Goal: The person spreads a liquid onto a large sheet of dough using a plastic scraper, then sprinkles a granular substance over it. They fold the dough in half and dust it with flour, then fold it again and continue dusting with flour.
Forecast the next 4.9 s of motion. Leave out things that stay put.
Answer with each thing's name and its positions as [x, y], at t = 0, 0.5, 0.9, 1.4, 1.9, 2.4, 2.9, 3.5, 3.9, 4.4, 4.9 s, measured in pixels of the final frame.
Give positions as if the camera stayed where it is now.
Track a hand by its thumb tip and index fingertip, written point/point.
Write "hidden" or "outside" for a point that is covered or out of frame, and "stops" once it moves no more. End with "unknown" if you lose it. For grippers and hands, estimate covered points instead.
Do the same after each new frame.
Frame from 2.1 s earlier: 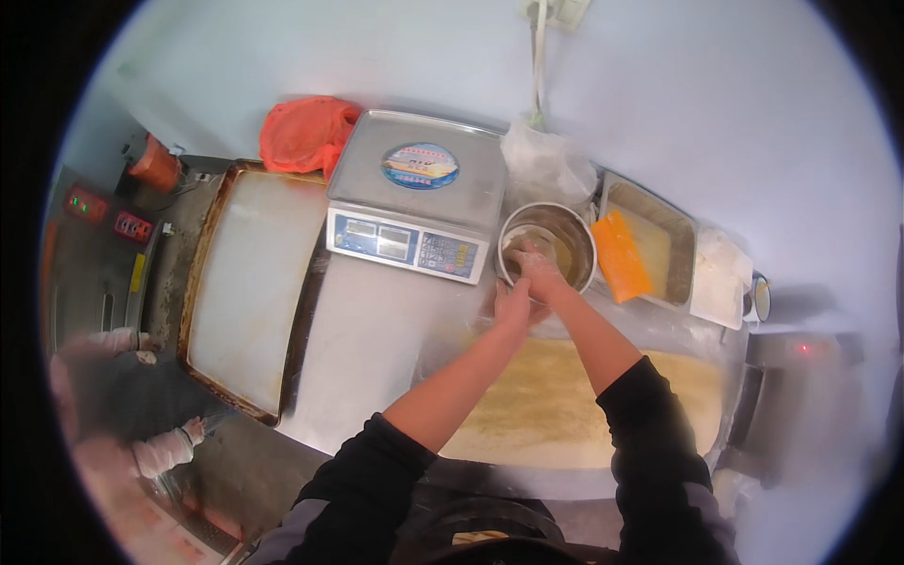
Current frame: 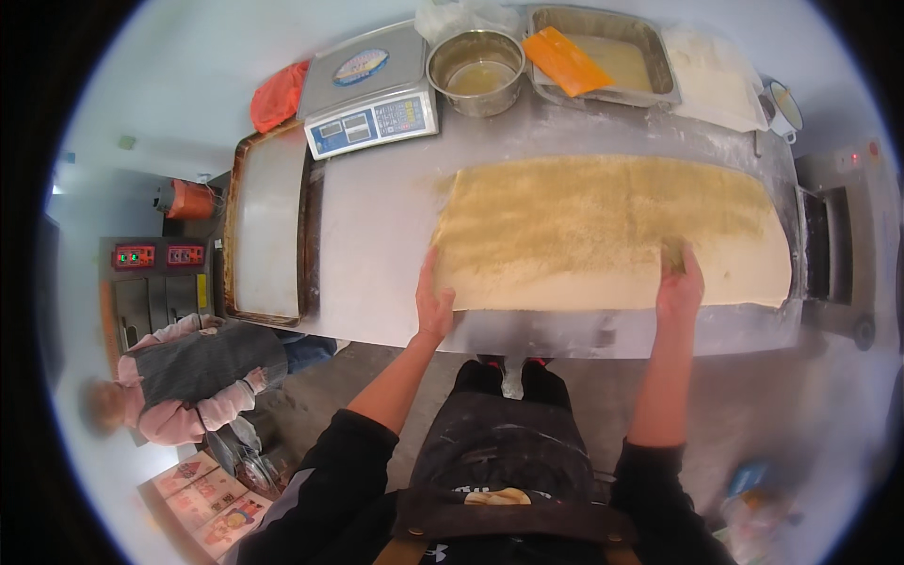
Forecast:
left hand: [449, 285]/[433, 248] [445, 291]/[428, 251] [450, 291]/[434, 252] [522, 284]/[515, 237] [595, 293]/[587, 243] [642, 275]/[632, 223] [688, 275]/[699, 231] [654, 265]/[665, 219] [546, 172]/[519, 162] [471, 117]/[477, 121] [526, 172]/[553, 165]
right hand: [684, 242]/[674, 231] [603, 289]/[604, 277] [627, 306]/[627, 292] [637, 283]/[637, 275] [679, 268]/[675, 261] [717, 262]/[715, 255] [733, 257]/[734, 245] [683, 226]/[697, 206] [487, 89]/[476, 75] [479, 86]/[481, 84] [599, 104]/[586, 100]

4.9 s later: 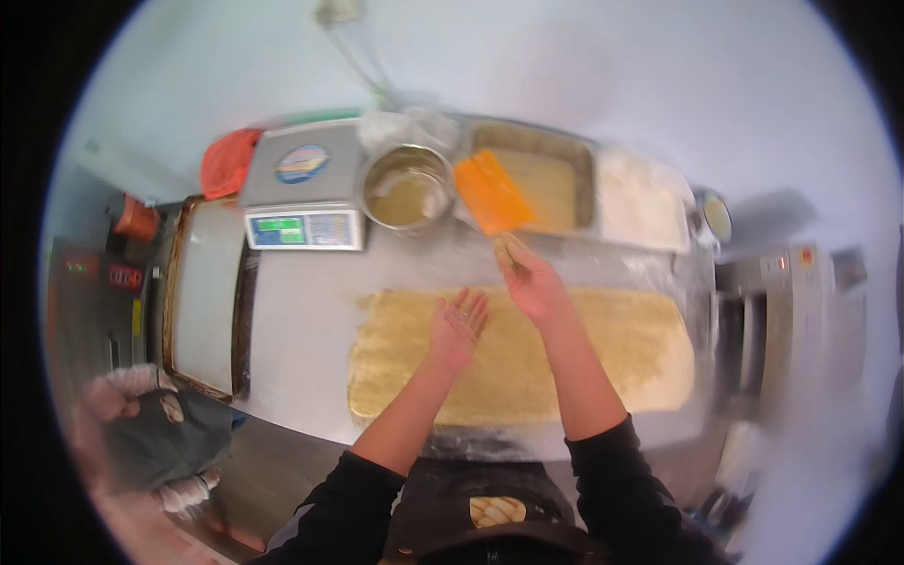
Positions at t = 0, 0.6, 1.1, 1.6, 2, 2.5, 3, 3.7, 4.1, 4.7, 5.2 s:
left hand: [440, 295]/[467, 287] [531, 407]/[521, 376] [544, 410]/[540, 379] [590, 386]/[589, 352] [632, 360]/[631, 324] [644, 403]/[658, 367] [642, 423]/[658, 387] [639, 352]/[635, 309] [576, 307]/[606, 304] [608, 321]/[628, 322] [635, 344]/[624, 325]
right hand: [514, 246]/[504, 236] [643, 396]/[649, 388] [639, 396]/[638, 387] [672, 363]/[670, 359] [652, 321]/[649, 316] [676, 339]/[674, 332] [662, 359]/[670, 336] [620, 349]/[636, 321] [624, 328]/[629, 304] [595, 351]/[616, 327] [634, 345]/[614, 328]

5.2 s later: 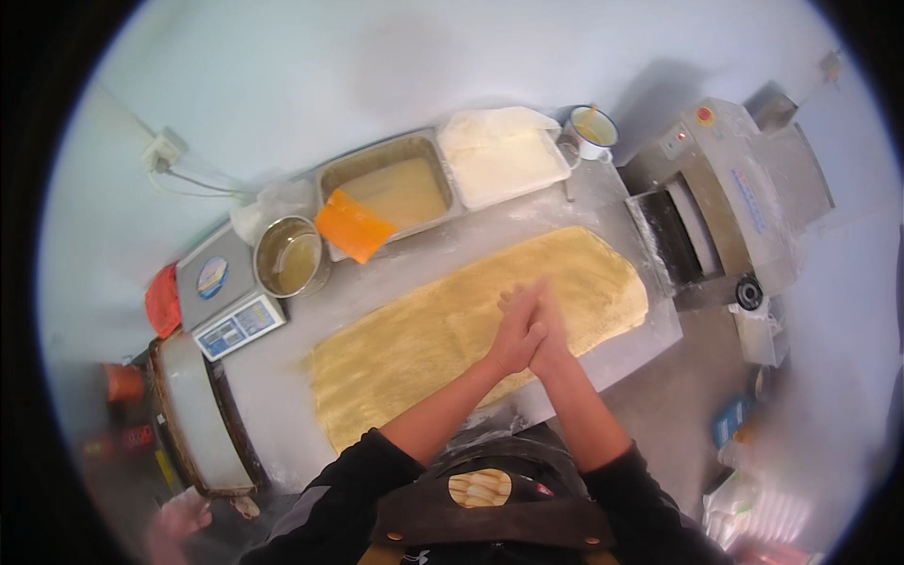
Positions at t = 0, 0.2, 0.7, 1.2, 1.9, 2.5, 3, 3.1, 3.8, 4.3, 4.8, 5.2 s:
left hand: [539, 292]/[531, 277] [493, 282]/[504, 277] [414, 315]/[444, 306] [296, 297]/[314, 286] [333, 332]/[355, 315] [504, 318]/[505, 309] [576, 320]/[570, 283] [586, 325]/[580, 287] [550, 381]/[541, 341] [564, 360]/[548, 323] [594, 361]/[579, 316] [602, 311]/[583, 271]
right hand: [544, 292]/[524, 284] [507, 309]/[503, 281] [432, 325]/[428, 305] [311, 277]/[306, 267] [314, 250]/[309, 247] [646, 269]/[643, 267] [623, 296]/[617, 292] [642, 290]/[636, 286] [605, 319]/[601, 315] [582, 323]/[573, 313] [618, 314]/[617, 298] [614, 316]/[620, 286]

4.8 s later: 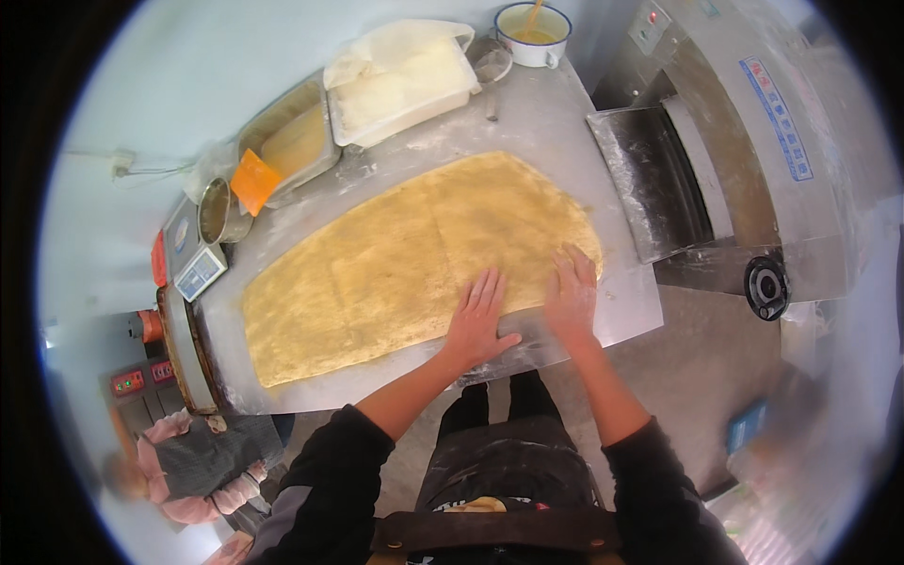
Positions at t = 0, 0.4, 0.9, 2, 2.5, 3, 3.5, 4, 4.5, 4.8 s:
large dough sheet: [417, 266] [417, 266] [417, 266] [417, 266] [417, 266] [417, 266] [417, 266] [417, 266] [415, 288] [404, 283]
left hand: [519, 333]/[500, 272] [539, 269]/[510, 213] [515, 228]/[483, 183] [418, 377]/[383, 338] [376, 388]/[344, 354] [371, 383]/[336, 354] [333, 366]/[295, 357] [295, 363]/[268, 369] [283, 358]/[280, 360] [281, 360]/[281, 360]
right hand: [553, 277]/[554, 253] [557, 278]/[569, 237] [562, 240]/[568, 201] [424, 322]/[417, 280] [389, 391]/[358, 363] [409, 353]/[402, 314] [380, 335]/[364, 295] [280, 338]/[258, 320] [270, 305]/[265, 296] [269, 303]/[267, 295]

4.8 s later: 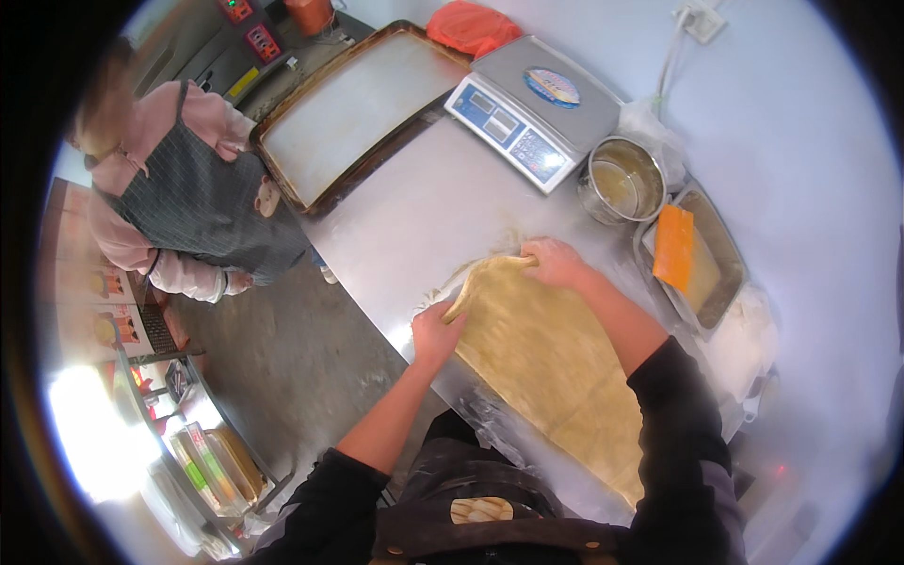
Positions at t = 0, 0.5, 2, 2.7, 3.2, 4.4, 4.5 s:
large dough sheet: [568, 374] [585, 384] [553, 368] [568, 387] stops
left hand: [465, 318]/[456, 309] [541, 401]/[546, 388] [390, 279]/[377, 271] [694, 328]/[693, 316] [717, 312]/[708, 302] [734, 324]/[727, 324] [731, 350]/[722, 347]
right hand: [527, 274]/[529, 262] [605, 330]/[597, 323] [696, 435]/[703, 427] [716, 333]/[722, 331] [727, 326]/[725, 328] [753, 354]/[741, 351] [747, 378]/[735, 371]

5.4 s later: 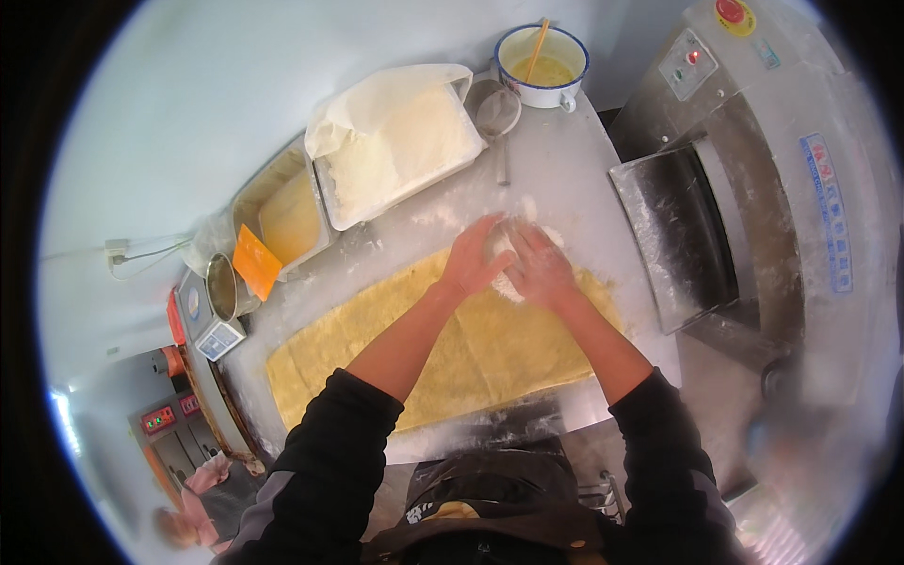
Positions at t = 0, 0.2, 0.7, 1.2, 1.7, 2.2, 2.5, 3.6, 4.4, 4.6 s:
left hand: [511, 255]/[502, 215] [494, 264]/[487, 227] [372, 313]/[365, 282] [292, 365]/[283, 343] [297, 383]/[278, 353] [312, 412]/[287, 385] [323, 402]/[292, 376] [544, 304]/[531, 260] [539, 365]/[554, 322] [473, 377]/[475, 338]
right hand: [505, 261]/[510, 226] [484, 275]/[483, 241] [367, 322]/[361, 297] [297, 372]/[286, 352] [295, 384]/[282, 363] [310, 418]/[295, 403] [334, 421]/[320, 402] [501, 440]/[504, 424] [578, 320]/[601, 285] [554, 335]/[572, 295]

